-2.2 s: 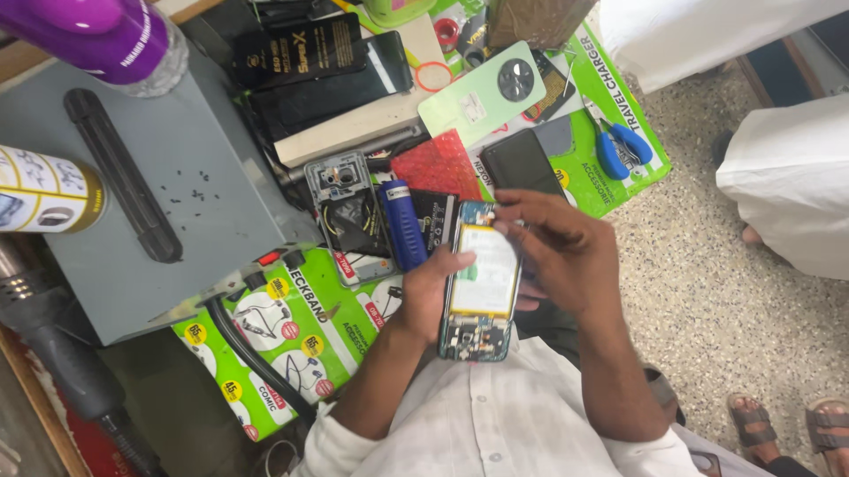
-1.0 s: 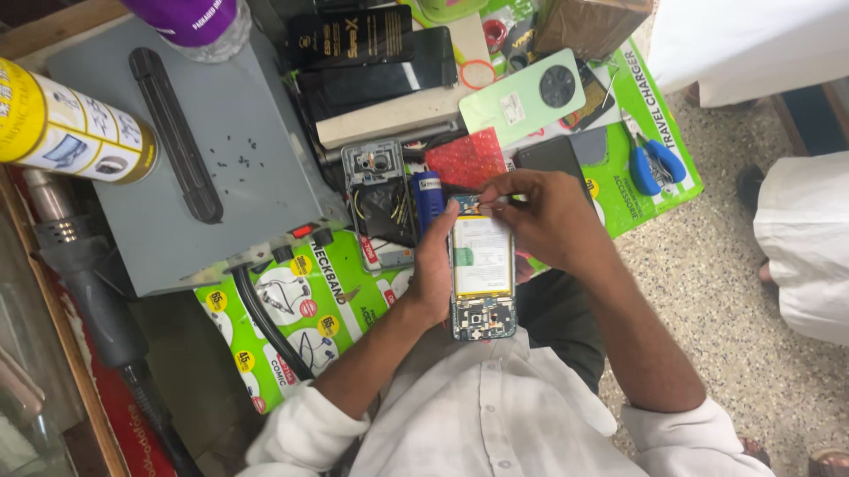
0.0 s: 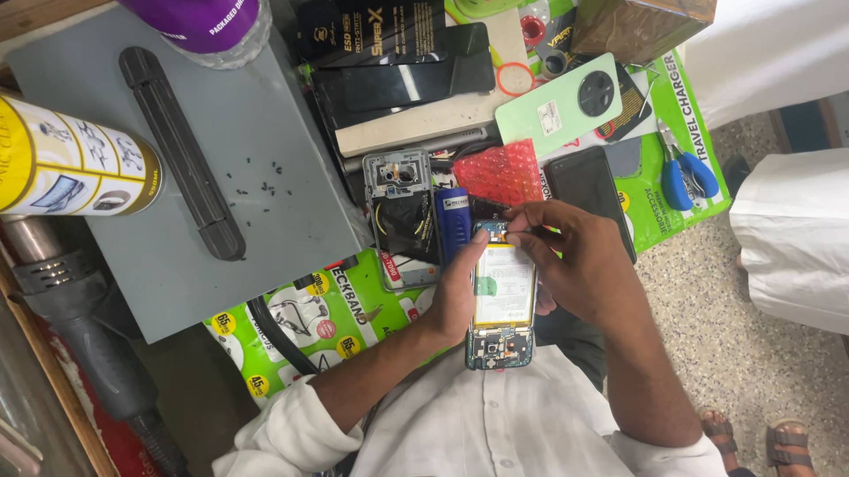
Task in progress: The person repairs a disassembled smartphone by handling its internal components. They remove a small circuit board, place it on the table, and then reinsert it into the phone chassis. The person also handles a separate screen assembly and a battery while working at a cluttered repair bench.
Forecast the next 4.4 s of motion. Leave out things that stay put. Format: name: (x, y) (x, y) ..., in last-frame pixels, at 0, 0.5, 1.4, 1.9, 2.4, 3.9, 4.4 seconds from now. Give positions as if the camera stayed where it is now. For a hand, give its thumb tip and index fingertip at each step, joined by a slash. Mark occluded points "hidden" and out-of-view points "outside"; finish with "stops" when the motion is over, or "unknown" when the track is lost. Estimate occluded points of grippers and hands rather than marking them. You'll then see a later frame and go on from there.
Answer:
open smartphone chassis with white battery: (503, 294) (489, 273) (507, 305) (507, 307) (504, 310) (516, 311) (534, 319)
small blue circuit board: (494, 231) (469, 209) (493, 238) (496, 245) (495, 246) (517, 256) (528, 305)
left hand: (479, 230)/(540, 250) (456, 223)/(521, 223) (491, 275)/(528, 258) (497, 290)/(539, 268) (497, 289)/(544, 266) (514, 299)/(534, 274) (529, 336)/(554, 296)
right hand: (517, 238)/(515, 225) (552, 254)/(561, 231) (523, 268)/(523, 250) (525, 264)/(524, 246) (520, 263)/(520, 242) (545, 292)/(549, 276) (544, 328)/(590, 303)

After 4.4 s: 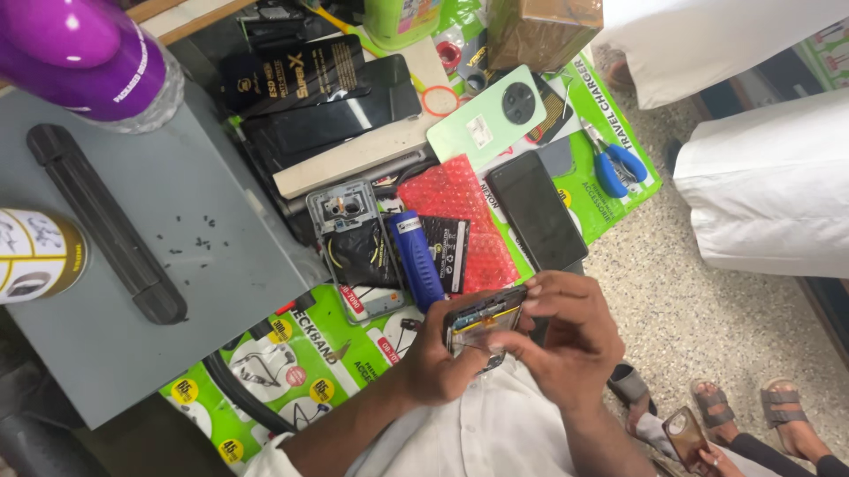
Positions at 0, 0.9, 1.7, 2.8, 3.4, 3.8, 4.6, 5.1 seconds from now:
open smartphone chassis with white battery: (486, 329) (473, 341) (467, 337) (468, 343) (465, 343) (465, 341) stops
small blue circuit board: (478, 315) (466, 275) (480, 277) (480, 282) (477, 279) (477, 279) (481, 284) (483, 276)
left hand: (486, 346)/(503, 302) (479, 327)/(493, 299) (479, 323)/(503, 312) (484, 327)/(499, 327) (486, 332)/(498, 314) (480, 326)/(502, 315) (481, 329)/(507, 307) (480, 327)/(507, 305)
right hand: (495, 336)/(532, 303) (485, 301)/(500, 267) (486, 307)/(500, 285) (489, 311)/(492, 291) (488, 314)/(483, 290) (494, 312)/(494, 285) (506, 294)/(502, 275) (508, 291)/(506, 277)

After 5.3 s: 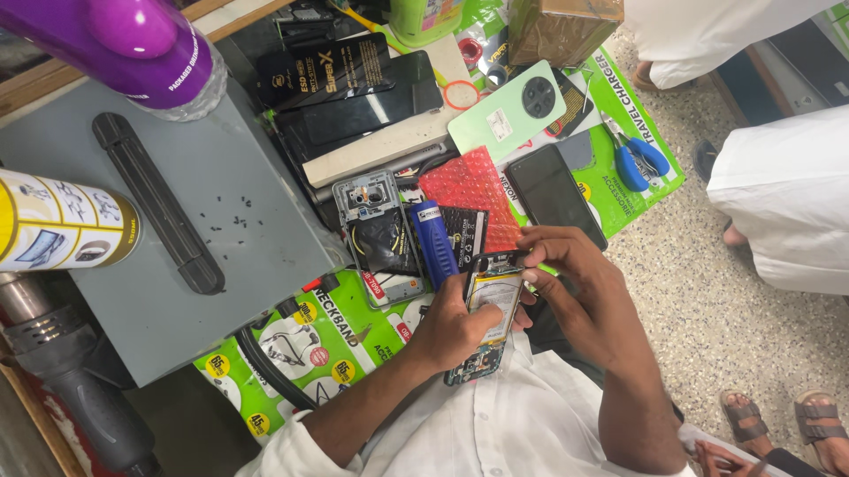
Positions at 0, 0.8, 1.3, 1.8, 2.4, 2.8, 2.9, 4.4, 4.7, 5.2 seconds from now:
open smartphone chassis with white battery: (487, 318) (484, 315) (470, 324) (478, 308) (479, 311) stops
small blue circuit board: (503, 260) (502, 221) (275, 259) stops
left hand: (496, 308)/(525, 285) (494, 302)/(516, 276) (490, 283)/(500, 267) (492, 310)/(516, 277) (494, 316)/(518, 292) (495, 318)/(517, 294) (496, 319)/(518, 300) (506, 317)/(513, 303) (493, 317)/(518, 298) (495, 315)/(513, 304)
right hand: (528, 276)/(528, 261) (519, 236)/(524, 214) (305, 257)/(296, 236) (498, 269)/(487, 257) (491, 272)/(483, 266) (488, 289)/(481, 272) (488, 290)/(482, 273) (496, 283)/(505, 258) (500, 276)/(502, 255) (497, 273)/(490, 258)

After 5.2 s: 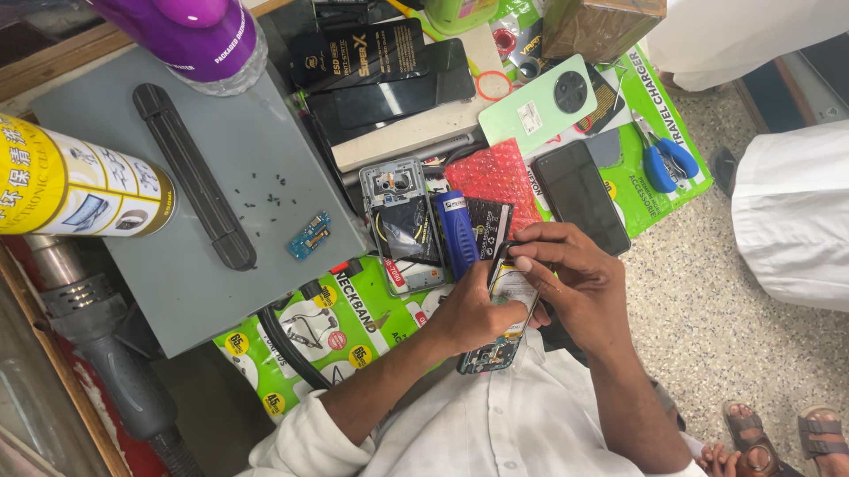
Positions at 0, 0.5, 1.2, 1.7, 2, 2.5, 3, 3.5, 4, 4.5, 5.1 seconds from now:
open smartphone chassis with white battery: (505, 307) (503, 311) (507, 310) (475, 253) (475, 251) (475, 248) (534, 222) (569, 197) (538, 199) (499, 209) (489, 212)
dark screen assembly with orange flex cable: hidden hidden hidden hidden hidden (516, 305) (460, 255) (464, 252) (453, 244) (454, 252) (513, 294)
left hand: (519, 308)/(537, 299) (530, 311)/(527, 288) (514, 305)/(547, 270) (375, 228)/(472, 190) (369, 228)/(462, 184) (367, 223)/(462, 179) (373, 215)/(458, 185) (384, 214)/(466, 187) (361, 215)/(450, 175) (363, 219)/(453, 178) (523, 282)/(521, 226)
right hand: (524, 266)/(519, 251) (510, 278)/(513, 267) (534, 246)/(546, 212) (469, 322)/(515, 248) (467, 317)/(518, 252) (472, 314)/(533, 266) (531, 300)/(570, 254) (642, 227)/(560, 210) (537, 254)/(558, 217) (506, 263)/(517, 229) (536, 325)/(536, 268)

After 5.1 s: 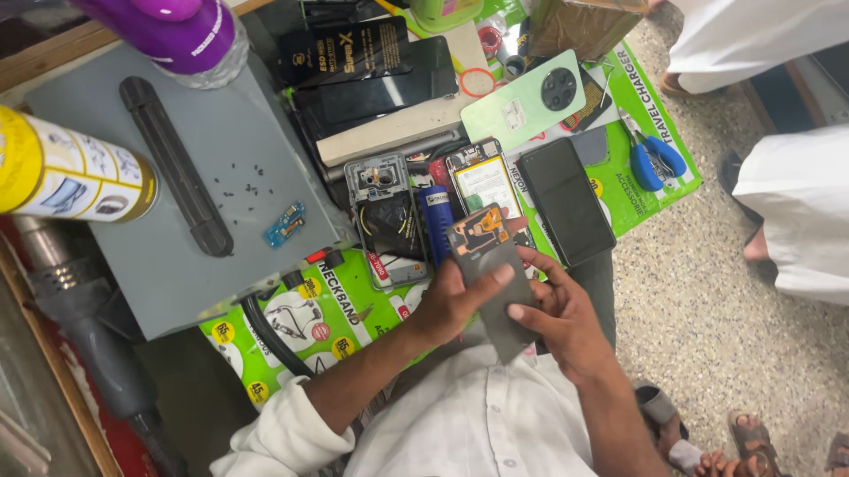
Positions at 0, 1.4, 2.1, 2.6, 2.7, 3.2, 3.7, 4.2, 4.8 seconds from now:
dark screen assembly with orange flex cable: (496, 282) (676, 256) (605, 250) (603, 332) (602, 357) (502, 325) hidden hidden hidden
red bubble wrap pouch: (440, 171) (544, 237) (539, 243) (577, 359) (579, 379) (484, 356) hidden hidden hidden
left hand: (501, 267)/(504, 214) (543, 185)/(535, 189) (508, 222)/(508, 227) (584, 350)/(570, 340) (573, 364)/(561, 364) (448, 369)/(420, 358) (492, 396)/(488, 401) (541, 440)/(536, 446) outside
right hand: (521, 314)/(523, 259) (683, 287)/(685, 255) (611, 288)/(624, 244) (605, 363)/(628, 317) (603, 377)/(614, 330) (505, 326)/(509, 300) (437, 281)/(439, 265) (453, 312)/(447, 306) (586, 306)/(581, 296)

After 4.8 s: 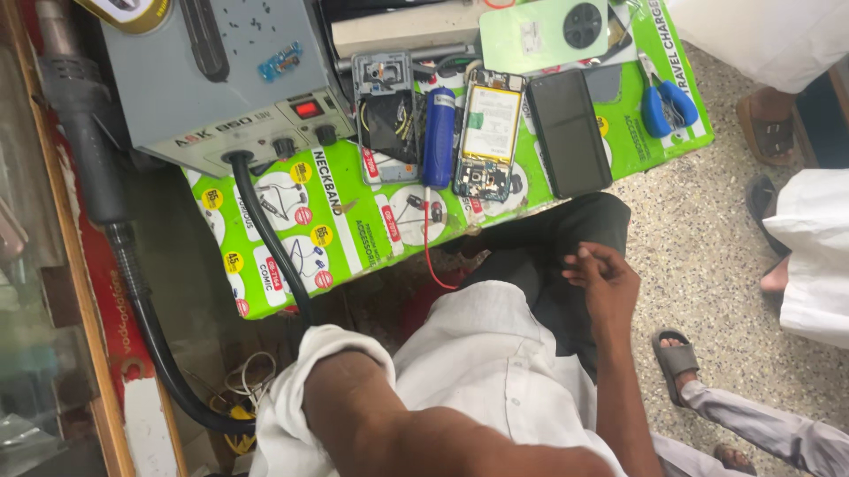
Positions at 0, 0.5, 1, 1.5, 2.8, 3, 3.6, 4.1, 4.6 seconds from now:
open smartphone chassis with white battery: (490, 134) (490, 134) (493, 137) (525, 120) (539, 173) (504, 160) (482, 136) (471, 156) (495, 179)
small blue circuit board: (280, 61) (280, 61) (280, 61) (280, 61) (280, 61) (280, 61) (275, 66) (533, 73) (538, 132)
left hand: outside/(562, 476) (675, 336)/(742, 308) (518, 132)/(541, 104) (471, 85)/(451, 37) (530, 140)/(574, 129) (483, 128)/(536, 111) (419, 86)/(469, 80) (453, 92)/(514, 78) (498, 122)/(558, 109)
right hand: (583, 252)/(581, 245) (529, 148)/(550, 125) (482, 135)/(537, 85) (526, 135)/(569, 89) (552, 167)/(624, 117) (575, 116)/(603, 94) (280, 66)/(278, 25) (539, 77)/(557, 53) (561, 137)/(573, 119)

